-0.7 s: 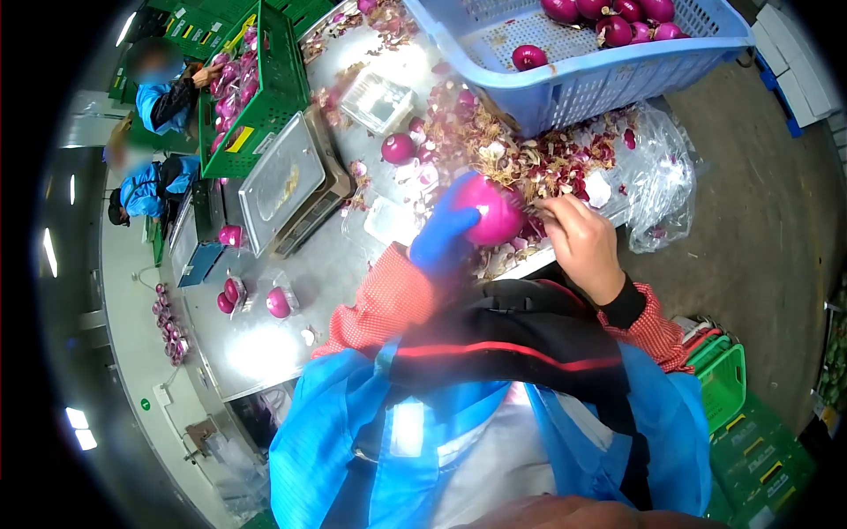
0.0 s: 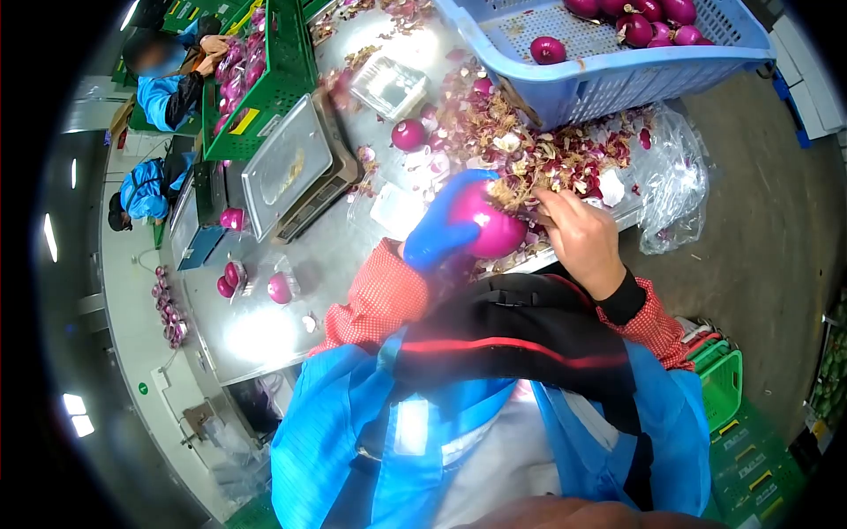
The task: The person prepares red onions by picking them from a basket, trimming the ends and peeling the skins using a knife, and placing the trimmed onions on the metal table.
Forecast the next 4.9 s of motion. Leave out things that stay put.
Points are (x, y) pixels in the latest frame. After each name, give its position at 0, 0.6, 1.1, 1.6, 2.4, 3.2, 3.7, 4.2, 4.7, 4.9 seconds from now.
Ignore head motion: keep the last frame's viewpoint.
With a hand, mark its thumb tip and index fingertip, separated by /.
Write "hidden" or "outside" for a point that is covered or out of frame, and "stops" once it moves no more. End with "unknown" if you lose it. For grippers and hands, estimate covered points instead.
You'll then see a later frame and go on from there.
large red onion: (490, 220) (484, 233) (376, 203) (368, 212) stops
smaller dark red onion: hidden hidden (659, 50) (659, 50) (659, 50) (651, 65) (636, 33) (602, 73) (503, 208) (491, 225)
curved paring knife: (531, 205) (543, 196) (525, 203) (565, 194) (631, 171) (632, 165) (637, 159) (668, 138) (528, 203) (536, 190)
left hand: (475, 228)/(490, 176) (464, 244)/(495, 189) (387, 208)/(360, 189) outside (677, 74)/(691, 50) (651, 92)/(649, 65) (641, 53)/(633, 38) (599, 86)/(592, 47) (514, 242)/(507, 170) (498, 259)/(490, 187)
right hand: (549, 219)/(541, 194) (535, 203)/(538, 174) (518, 221)/(524, 206) (566, 202)/(567, 192) (624, 167)/(619, 165) (623, 161)/(620, 161) (631, 159)/(628, 157) (657, 142)/(649, 137) (556, 205)/(546, 181) (560, 193)/(550, 172)

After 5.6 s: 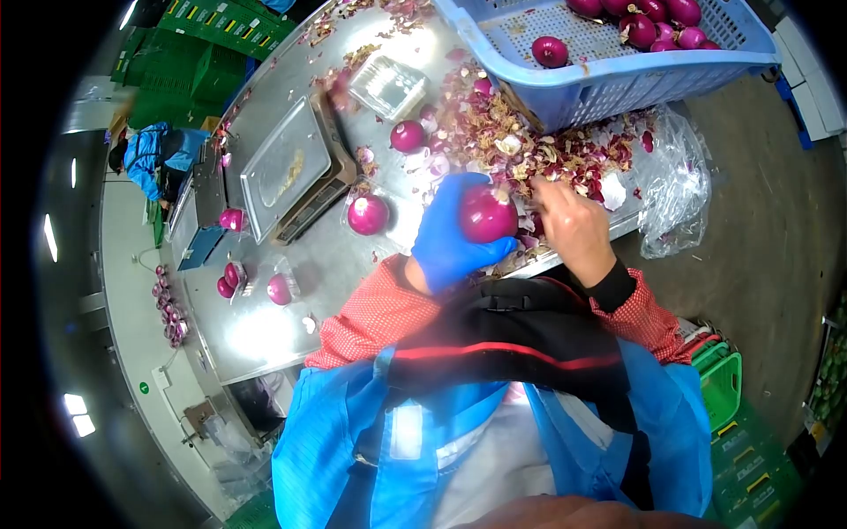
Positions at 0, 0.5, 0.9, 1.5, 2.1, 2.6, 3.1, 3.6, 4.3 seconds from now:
large red onion: (368, 214) (368, 214) (368, 214) (368, 214) (368, 214) (368, 214) (350, 241) (285, 267) (219, 231)
smaller dark red onion: (487, 214) (513, 197) (485, 202) (488, 204) (459, 221) (400, 221) (353, 280) (295, 295) (226, 250)
curved paring knife: (533, 201) (557, 184) (515, 217) (545, 211) (501, 218) (471, 213) (421, 226) (380, 243) (405, 220)
clear plastic tray: (379, 221) (379, 221) (379, 221) (379, 221) (379, 221) (379, 221) (353, 261) (292, 279) (224, 240)
left hand: (510, 245)/(485, 182) (514, 236)/(499, 165) (509, 226)/(480, 170) (510, 229)/(475, 175) (478, 238)/(445, 194) (387, 252)/(375, 247) (337, 273)/(340, 273) (282, 297)/(285, 299) (288, 150)/(295, 145)
right hand: (546, 206)/(541, 186) (549, 188)/(528, 191) (532, 228)/(532, 203) (537, 225)/(543, 192) (485, 247)/(494, 244) (465, 237)/(473, 239) (425, 245)/(429, 240) (383, 259)/(388, 253) (402, 235)/(412, 239)

